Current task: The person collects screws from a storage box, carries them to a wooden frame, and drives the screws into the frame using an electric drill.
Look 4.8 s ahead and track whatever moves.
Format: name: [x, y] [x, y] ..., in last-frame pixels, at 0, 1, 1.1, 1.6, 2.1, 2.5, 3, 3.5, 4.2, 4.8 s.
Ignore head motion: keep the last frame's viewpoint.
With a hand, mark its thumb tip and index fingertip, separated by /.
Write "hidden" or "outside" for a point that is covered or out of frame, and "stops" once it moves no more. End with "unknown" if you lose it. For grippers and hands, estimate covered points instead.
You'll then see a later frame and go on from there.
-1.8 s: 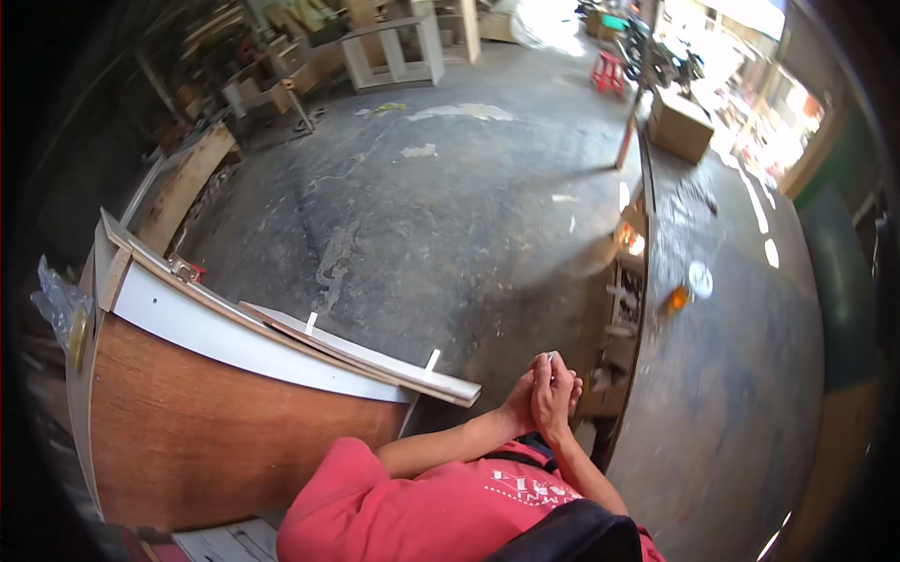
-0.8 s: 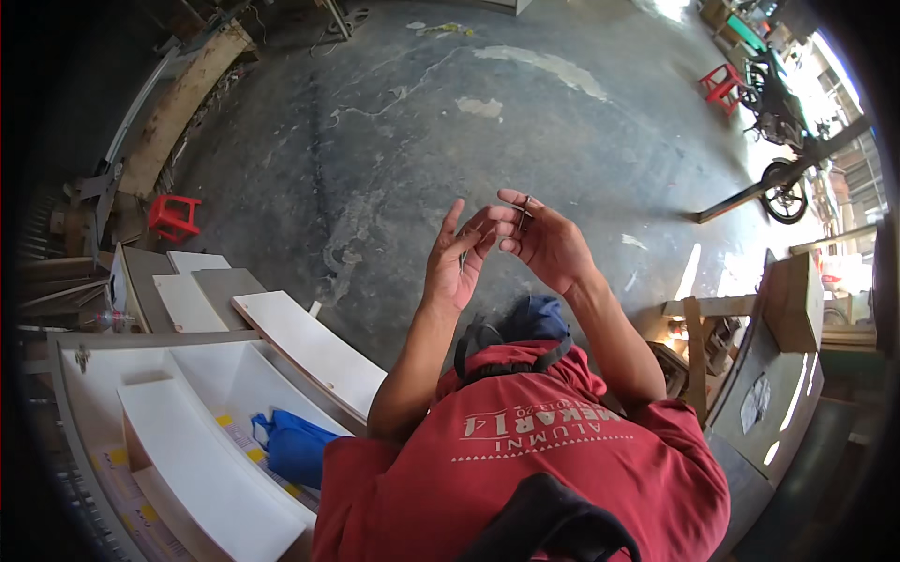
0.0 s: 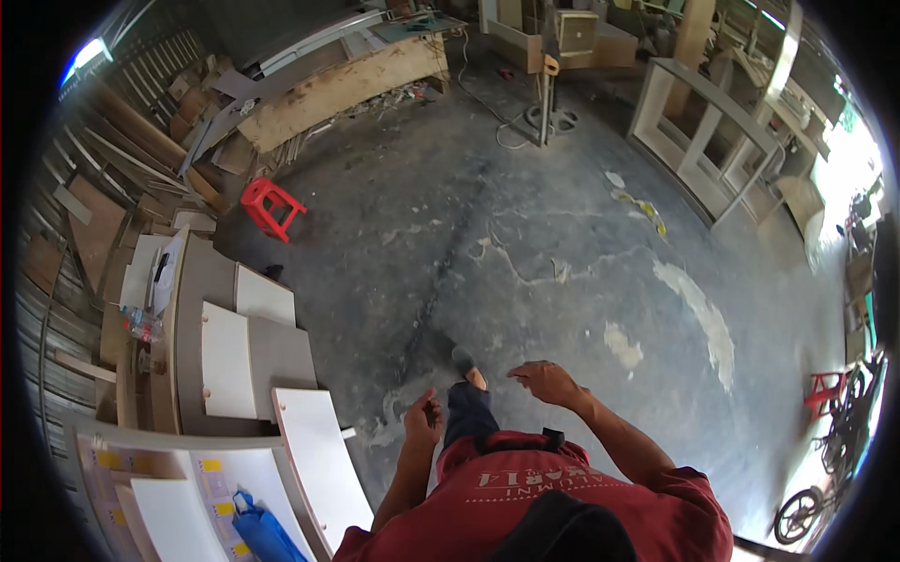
teal cordless drill: hidden [435, 16] [435, 16] [435, 16] [435, 16] [435, 16] [435, 16] [433, 19] [478, 1] [535, 13]
handful of dark screws: [429, 413] [434, 125] [432, 117] [457, 48] [476, 33] [472, 26] [470, 21] [469, 16] [468, 9] [522, 18]
left hand: [427, 394]/[433, 390] [435, 117]/[440, 118] [432, 110]/[436, 111] [461, 43]/[465, 47] [480, 30]/[484, 33] [473, 24]/[475, 26] [468, 19]/[470, 20] [449, 23]/[452, 23] [467, 7]/[468, 9] [522, 17]/[523, 17]
right hand: [523, 378]/[514, 375] [520, 158]/[524, 159] [491, 109]/[494, 109] [470, 43]/[471, 43] [483, 27]/[484, 27] [498, 36]/[498, 36] [492, 25]/[492, 25] [433, 23]/[432, 22] [475, 4]/[476, 4] [533, 18]/[535, 18]

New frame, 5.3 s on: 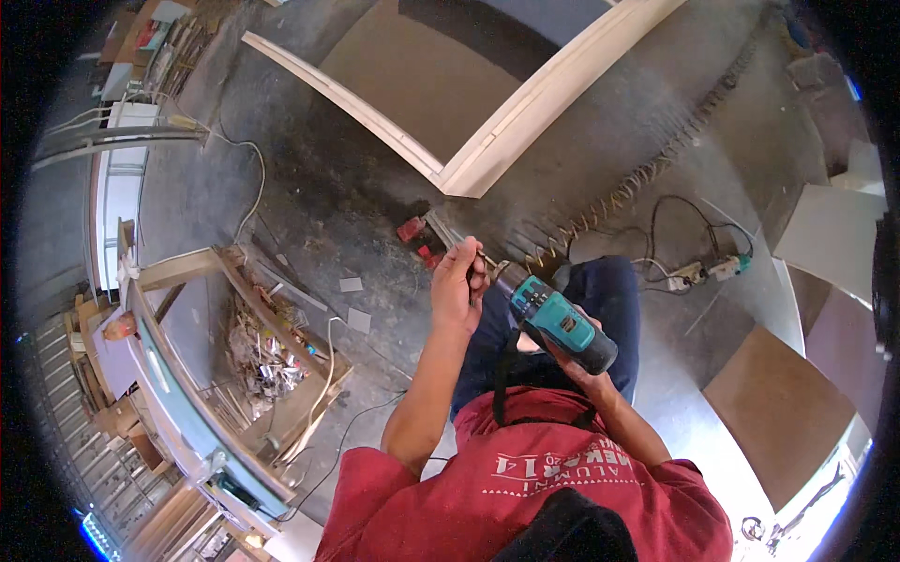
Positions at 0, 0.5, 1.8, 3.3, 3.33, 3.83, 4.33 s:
teal cordless drill: [557, 320] [541, 263] [529, 246] stops
handful of dark screws: [471, 274] [496, 230] [482, 209] [464, 205] stops
single long screw: [471, 247] [481, 201] [462, 187] stops
left hand: [466, 241]/[473, 250] [489, 207]/[505, 217] [466, 193]/[484, 193] [456, 186]/[467, 177] stops
right hand: [539, 341]/[551, 304] [527, 273]/[534, 260] [520, 252]/[526, 248] [523, 249]/[527, 245] [523, 249]/[527, 246] [521, 252]/[526, 246] [522, 257]/[529, 247]

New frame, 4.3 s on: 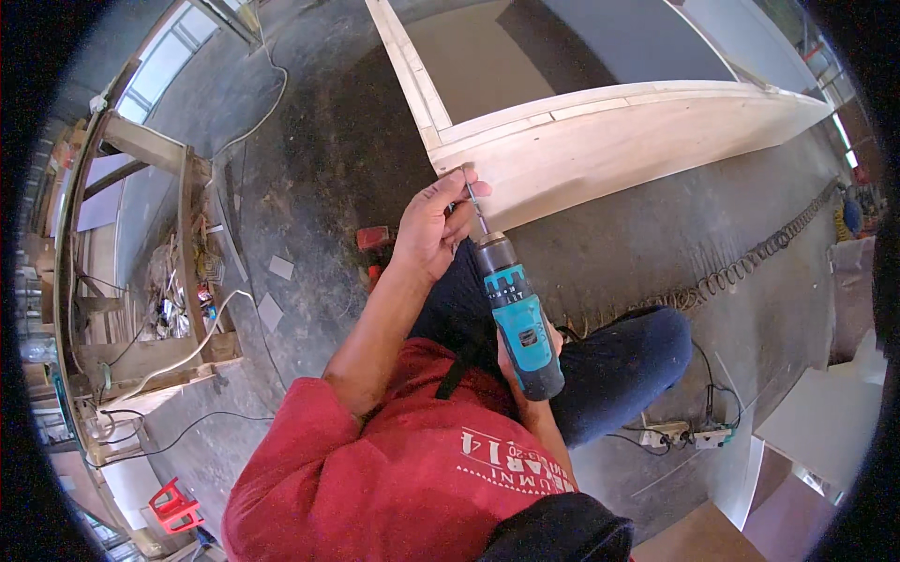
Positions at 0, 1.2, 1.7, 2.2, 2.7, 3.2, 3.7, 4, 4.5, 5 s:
teal cordless drill: [520, 319] [525, 317] [524, 319] [530, 318] [530, 318] [523, 312] [521, 312] [527, 313] [537, 309] [549, 317]
handful of dark screws: [451, 211] [443, 216] [441, 213] [438, 209] [439, 207] [436, 209] hidden hidden hidden [409, 250]
single long screw: [470, 188] [471, 189] [472, 190] [473, 191] [472, 190] [471, 192] [464, 189] [473, 189] [485, 182] [499, 187]
right hand: [497, 330]/[514, 321] [496, 321]/[512, 315] [508, 325]/[521, 301] [507, 325]/[518, 317] [510, 323]/[518, 318] [502, 322]/[518, 308] [504, 316]/[517, 313] [502, 322]/[517, 312] [511, 312]/[522, 310] [516, 321]/[530, 319]

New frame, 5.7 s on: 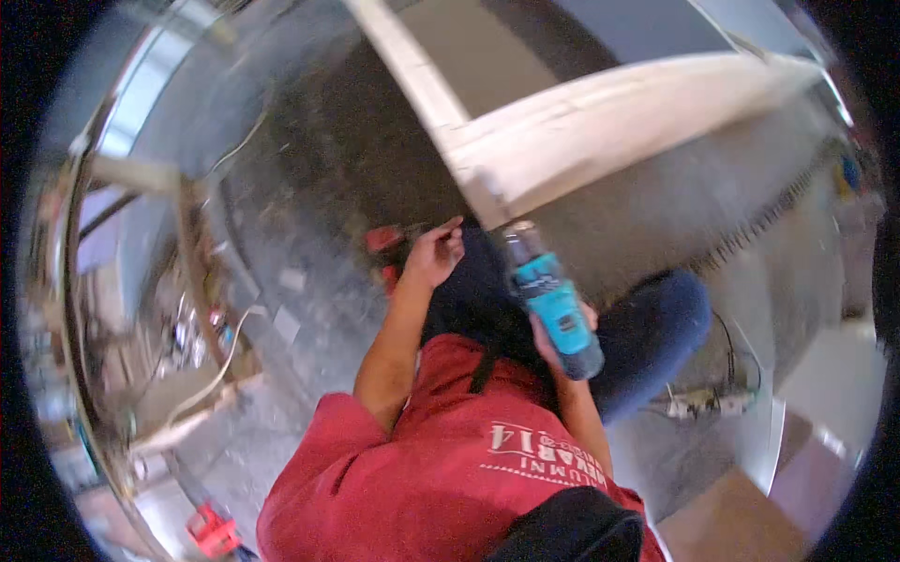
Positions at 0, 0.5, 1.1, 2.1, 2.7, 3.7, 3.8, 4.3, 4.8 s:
teal cordless drill: [555, 305] [585, 292] [562, 301] [552, 345] [557, 369] [547, 313] [548, 317] [546, 328] [543, 319]
handful of dark screws: [446, 240] [376, 320] [378, 346] stops
single long screw: [491, 187] [526, 161] [503, 180] [497, 235] hidden [483, 189] [486, 192] [482, 202] [484, 203]
left hand: [446, 232]/[456, 226] [366, 301]/[370, 298] [356, 73]/[348, 73] [387, 17]/[380, 22] [396, 8]/[382, 15] outside [394, 8]/[382, 11] stops
right hand: [531, 311]/[544, 299] [549, 298]/[564, 289] [539, 308]/[548, 300] [535, 329]/[543, 327] [533, 348]/[541, 333] [537, 309]/[541, 301] [538, 311]/[542, 304] [538, 312]/[543, 317] [545, 303]/[543, 309]

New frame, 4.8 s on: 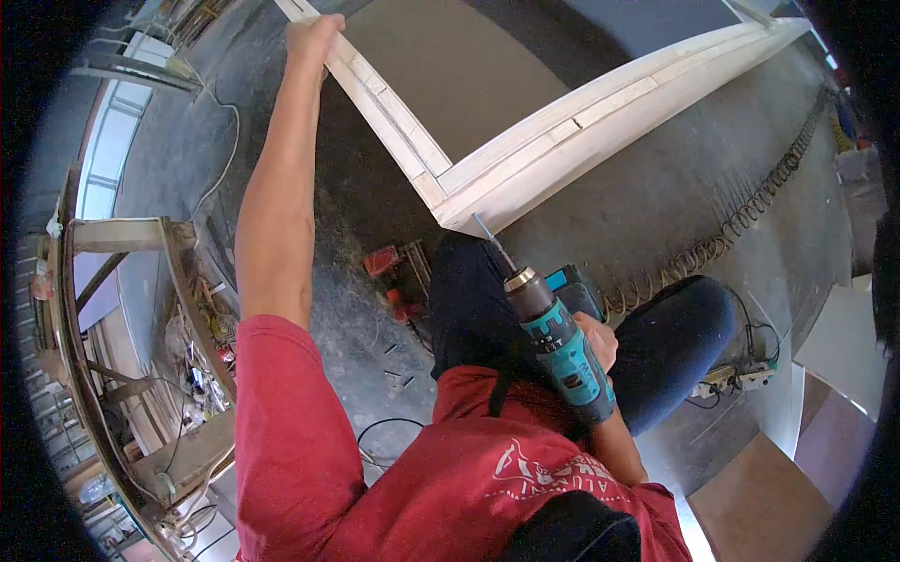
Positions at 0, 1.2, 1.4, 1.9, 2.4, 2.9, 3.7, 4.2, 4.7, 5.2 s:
teal cordless drill: [561, 347] [555, 331] [555, 331] [567, 323] [566, 329] [563, 328] [562, 334] [563, 332] [559, 324] [561, 323]
single long screw: [484, 228] [483, 221] [486, 219] [492, 208] [496, 209] [485, 210] [485, 217] [489, 216] stops
right hand: [562, 331]/[560, 334] [558, 321]/[560, 299] [554, 322]/[557, 296] [543, 332]/[557, 317] [540, 340]/[557, 322] [536, 344]/[553, 313] [541, 340]/[553, 320] [542, 336]/[560, 315] [555, 317]/[557, 299] [555, 314]/[560, 297]

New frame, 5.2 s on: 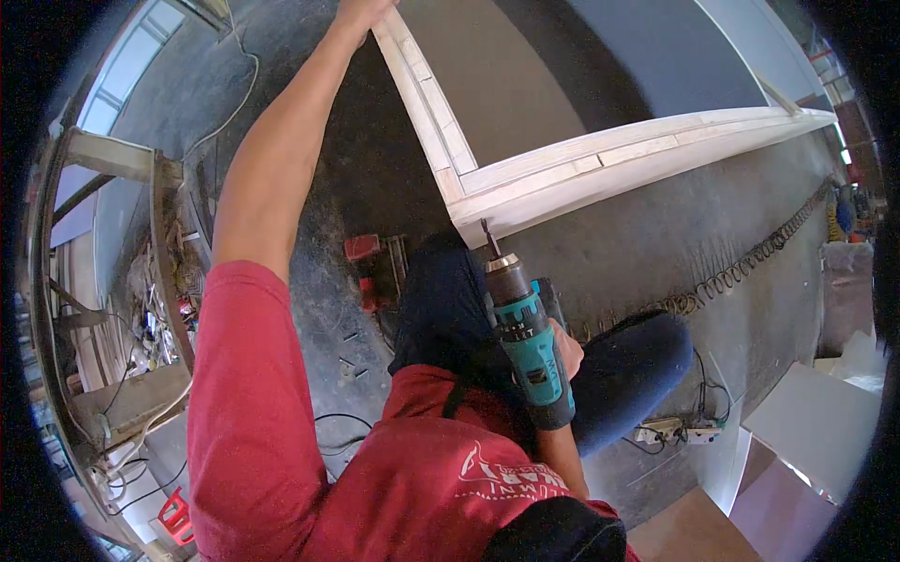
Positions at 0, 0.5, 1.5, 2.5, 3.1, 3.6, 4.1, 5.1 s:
teal cordless drill: [529, 343] [531, 341] [526, 357] [514, 345] [527, 348] [528, 344] [535, 341] [523, 323]
left hand: outside/[380, 1] outside [449, 74]/[423, 86] [438, 192]/[430, 149] [456, 192]/[437, 149] [444, 198]/[443, 171] [402, 139]/[405, 104] [384, 82]/[383, 57]
right hand: [524, 333]/[533, 318] [531, 328]/[537, 315] [516, 355]/[526, 340] [509, 351]/[522, 329] [519, 350]/[526, 343] [516, 346]/[525, 340] [520, 345]/[527, 343] [507, 341]/[525, 319]

